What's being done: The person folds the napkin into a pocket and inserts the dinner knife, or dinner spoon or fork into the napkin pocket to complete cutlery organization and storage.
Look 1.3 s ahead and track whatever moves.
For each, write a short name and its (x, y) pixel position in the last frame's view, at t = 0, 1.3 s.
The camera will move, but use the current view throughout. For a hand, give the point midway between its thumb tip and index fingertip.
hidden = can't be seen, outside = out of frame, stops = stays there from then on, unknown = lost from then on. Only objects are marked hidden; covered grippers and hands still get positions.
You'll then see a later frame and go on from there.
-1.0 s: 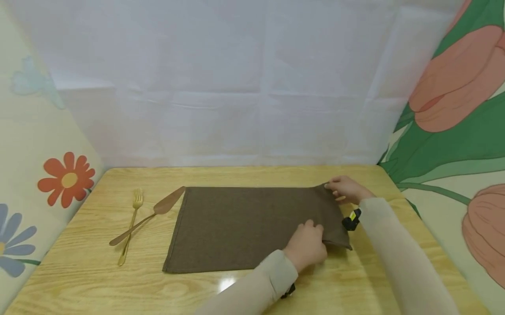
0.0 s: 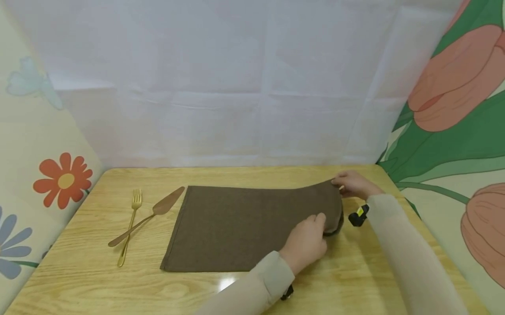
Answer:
left hand: (304, 232) (293, 223)
right hand: (313, 185) (302, 149)

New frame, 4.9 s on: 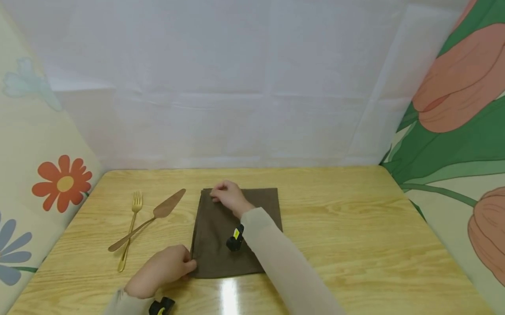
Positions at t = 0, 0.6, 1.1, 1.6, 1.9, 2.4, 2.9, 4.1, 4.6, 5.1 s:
brown cloth napkin: (235, 231) (238, 231) (238, 232) (238, 231) (237, 229) (236, 229) (237, 228) (244, 225) stops
left hand: (176, 267) (187, 234) (189, 205) (195, 202) (192, 198) (200, 195) (214, 201) (215, 221) (218, 229) (218, 225)
right hand: (196, 191) (214, 193) (233, 220) (233, 247) (229, 250) (219, 251) (218, 249) (238, 230) (243, 226) (244, 228)

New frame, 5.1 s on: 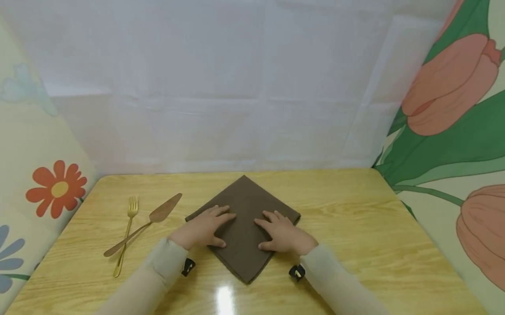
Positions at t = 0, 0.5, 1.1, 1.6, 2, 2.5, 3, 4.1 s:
brown cloth napkin: (245, 227) (245, 226) (246, 220) (250, 215) stops
left hand: (215, 228) (215, 229) (222, 230) (232, 228) (232, 230) (235, 242) (233, 245) (227, 239)
right hand: (241, 231) (234, 241) (244, 225) (247, 213) (247, 209) (259, 196) (270, 203) (269, 207)

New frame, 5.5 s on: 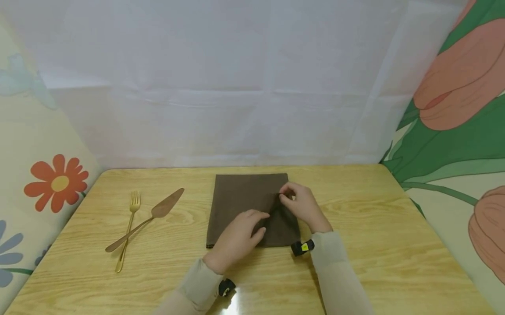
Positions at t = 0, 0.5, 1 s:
left hand: (251, 221) (240, 204) (228, 190)
right hand: (263, 194) (269, 189) (266, 178)

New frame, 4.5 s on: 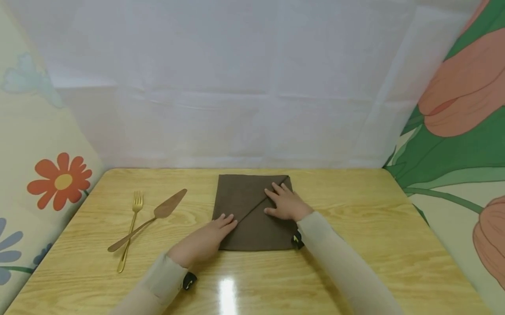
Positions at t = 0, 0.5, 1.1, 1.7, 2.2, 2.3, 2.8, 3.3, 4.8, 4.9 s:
brown cloth napkin: (255, 212) (255, 211) (255, 212) (255, 212) (255, 211) (255, 211) (255, 212) (258, 214) (265, 215) (265, 214)
left hand: (211, 228) (203, 238) (196, 245) (201, 240) (195, 203) (194, 196) (200, 186) (202, 184) (209, 182) (208, 182)
right hand: (248, 199) (253, 191) (254, 191) (239, 209) (222, 227) (219, 230) (205, 243) (206, 251) (220, 253) (221, 250)

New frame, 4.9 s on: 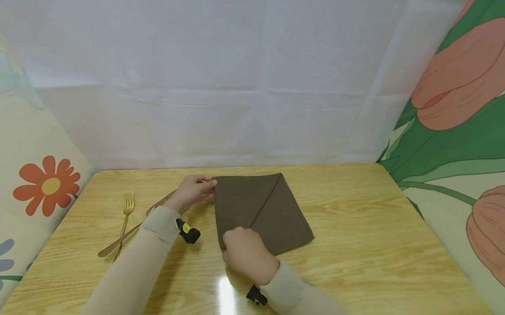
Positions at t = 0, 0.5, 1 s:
brown cloth napkin: (260, 213) (242, 206) (190, 207)
left hand: (201, 181) (189, 170) (155, 138)
right hand: (216, 251) (204, 234) (188, 242)

